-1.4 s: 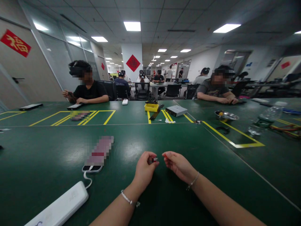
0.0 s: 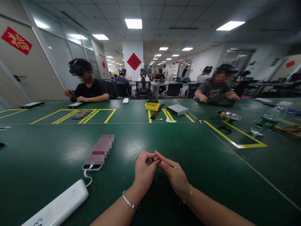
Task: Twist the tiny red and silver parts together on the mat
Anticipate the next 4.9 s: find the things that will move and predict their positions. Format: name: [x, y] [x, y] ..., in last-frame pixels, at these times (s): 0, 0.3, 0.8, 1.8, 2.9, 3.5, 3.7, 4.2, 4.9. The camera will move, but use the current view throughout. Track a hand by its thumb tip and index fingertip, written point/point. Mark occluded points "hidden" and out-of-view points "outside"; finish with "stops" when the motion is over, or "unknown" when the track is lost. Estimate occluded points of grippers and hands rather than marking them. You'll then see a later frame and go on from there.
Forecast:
tiny red plastic part: [156, 154] [158, 157] [192, 158] [252, 160] [252, 160] [252, 160] [252, 160] hidden hidden
tiny silver metal part: [155, 158] [157, 160] [195, 162] [260, 165] hidden hidden hidden hidden hidden
left hand: [158, 161]/[157, 160] [159, 163]/[159, 159] [153, 158]/[153, 153] [155, 166]/[160, 154] [157, 166]/[160, 157] [158, 155]/[158, 155] [152, 151]/[153, 153] [151, 152]/[153, 152] [156, 157]/[155, 153]
right hand: [162, 162]/[157, 154] [161, 159]/[159, 155] [232, 149]/[230, 149] [162, 173]/[156, 160] [243, 155]/[242, 155] [164, 161]/[159, 150] [209, 141]/[211, 136] [234, 153]/[231, 153] [161, 151]/[161, 153]

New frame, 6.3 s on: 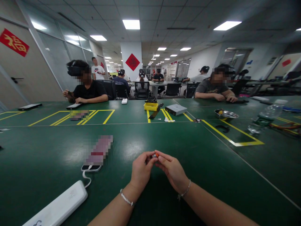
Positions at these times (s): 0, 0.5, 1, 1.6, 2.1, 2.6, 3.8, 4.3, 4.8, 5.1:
tiny red plastic part: [157, 154] [158, 155] [158, 156] [158, 157] hidden hidden hidden hidden [228, 157] [228, 157]
left hand: [155, 158]/[154, 154] [154, 158]/[154, 156] [156, 159]/[156, 157] [154, 160]/[157, 157] [153, 159]/[154, 152] [150, 162]/[152, 156] [153, 162]/[158, 155] [154, 164]/[158, 159] [158, 160]/[159, 154] [156, 157]/[157, 156]
right hand: [159, 157]/[155, 152] [160, 158]/[154, 153] [159, 155]/[159, 155] [161, 155]/[158, 152] [171, 145]/[168, 143] [238, 154]/[239, 152] [233, 150]/[229, 143] [233, 155]/[233, 156] [175, 151]/[173, 148] [159, 160]/[158, 152]

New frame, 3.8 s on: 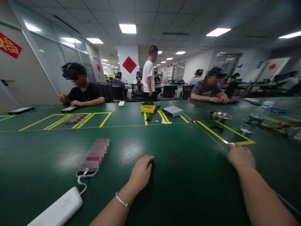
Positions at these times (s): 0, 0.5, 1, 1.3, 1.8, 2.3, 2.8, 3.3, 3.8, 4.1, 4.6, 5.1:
tiny red plastic part: hidden hidden [223, 157] [223, 157] [202, 156] [180, 155] [157, 155] [156, 158] [155, 158] [154, 158] stops
tiny silver metal part: hidden hidden hidden [153, 160] [151, 158] [149, 156] [149, 155] [147, 156] [149, 156] [150, 159] stops
left hand: [150, 164]/[155, 157] [152, 166]/[155, 161] [156, 163]/[156, 157] [153, 159]/[154, 158] [150, 157]/[149, 155] [152, 159]/[150, 154] [150, 156]/[150, 153] [151, 160]/[149, 154] [151, 159]/[151, 155] [152, 161]/[152, 158] stops
right hand: [228, 150]/[223, 143] [228, 155]/[228, 156] [172, 152]/[170, 150] [157, 162]/[156, 154] [221, 152]/[219, 153] [207, 151]/[204, 153] [158, 156]/[158, 154] [158, 157]/[156, 156] [158, 157]/[156, 156] [156, 158]/[155, 155] [156, 159]/[151, 156] [156, 160]/[154, 155]

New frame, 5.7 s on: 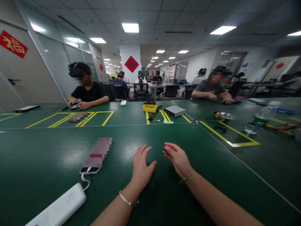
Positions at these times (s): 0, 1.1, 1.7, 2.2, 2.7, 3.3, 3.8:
tiny silver metal part: hidden [239, 158] hidden hidden hidden [154, 161] hidden
left hand: [152, 161]/[151, 150] [153, 165]/[155, 155] unknown
right hand: [167, 146]/[166, 144] [163, 159]/[160, 149] [231, 150]/[243, 151] unknown

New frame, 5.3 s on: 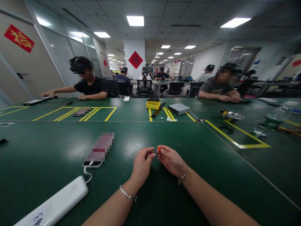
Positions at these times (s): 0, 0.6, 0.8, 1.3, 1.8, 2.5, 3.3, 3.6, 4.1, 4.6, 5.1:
tiny red plastic part: [159, 149] [159, 154] [159, 152] [158, 154] [158, 154] [158, 153] [156, 153] [155, 154] [155, 154] [154, 154] [161, 159]
tiny silver metal part: [152, 153] [150, 154] [153, 150] [149, 151] [150, 153] [152, 154] [152, 156] [153, 157] [153, 157] [150, 155] [158, 159]
left hand: [155, 155]/[155, 150] [154, 156]/[153, 152] [152, 152]/[155, 152] [148, 149]/[152, 147] [153, 155]/[151, 150] [154, 157]/[153, 152] [155, 157]/[153, 155] [155, 158]/[153, 157] [155, 158]/[153, 156] [153, 157]/[152, 154] [158, 162]/[160, 157]
right hand: [161, 150]/[159, 148] [160, 150]/[157, 151] [161, 150]/[158, 152] [160, 153]/[158, 152] [159, 154]/[159, 153] [159, 154]/[159, 150] [160, 156]/[156, 150] [162, 161]/[157, 153] [160, 159]/[156, 154] [157, 157]/[155, 154] [162, 161]/[155, 157]

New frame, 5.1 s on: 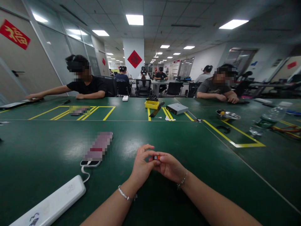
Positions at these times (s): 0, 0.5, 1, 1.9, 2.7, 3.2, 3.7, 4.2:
tiny red plastic part: [159, 158] hidden hidden hidden hidden [218, 157] [197, 151] [180, 147]
tiny silver metal part: [156, 158] hidden hidden hidden hidden [154, 155] [153, 152] [151, 150]
left hand: [156, 161]/[157, 157] [152, 157]/[151, 149] [152, 158]/[153, 152] [154, 161]/[157, 155] [157, 161]/[160, 158] [154, 154]/[155, 152] [154, 153]/[151, 153] [150, 149]/[151, 151]
right hand: [160, 160]/[153, 156] [195, 143]/[193, 142] [227, 151]/[230, 150] unknown

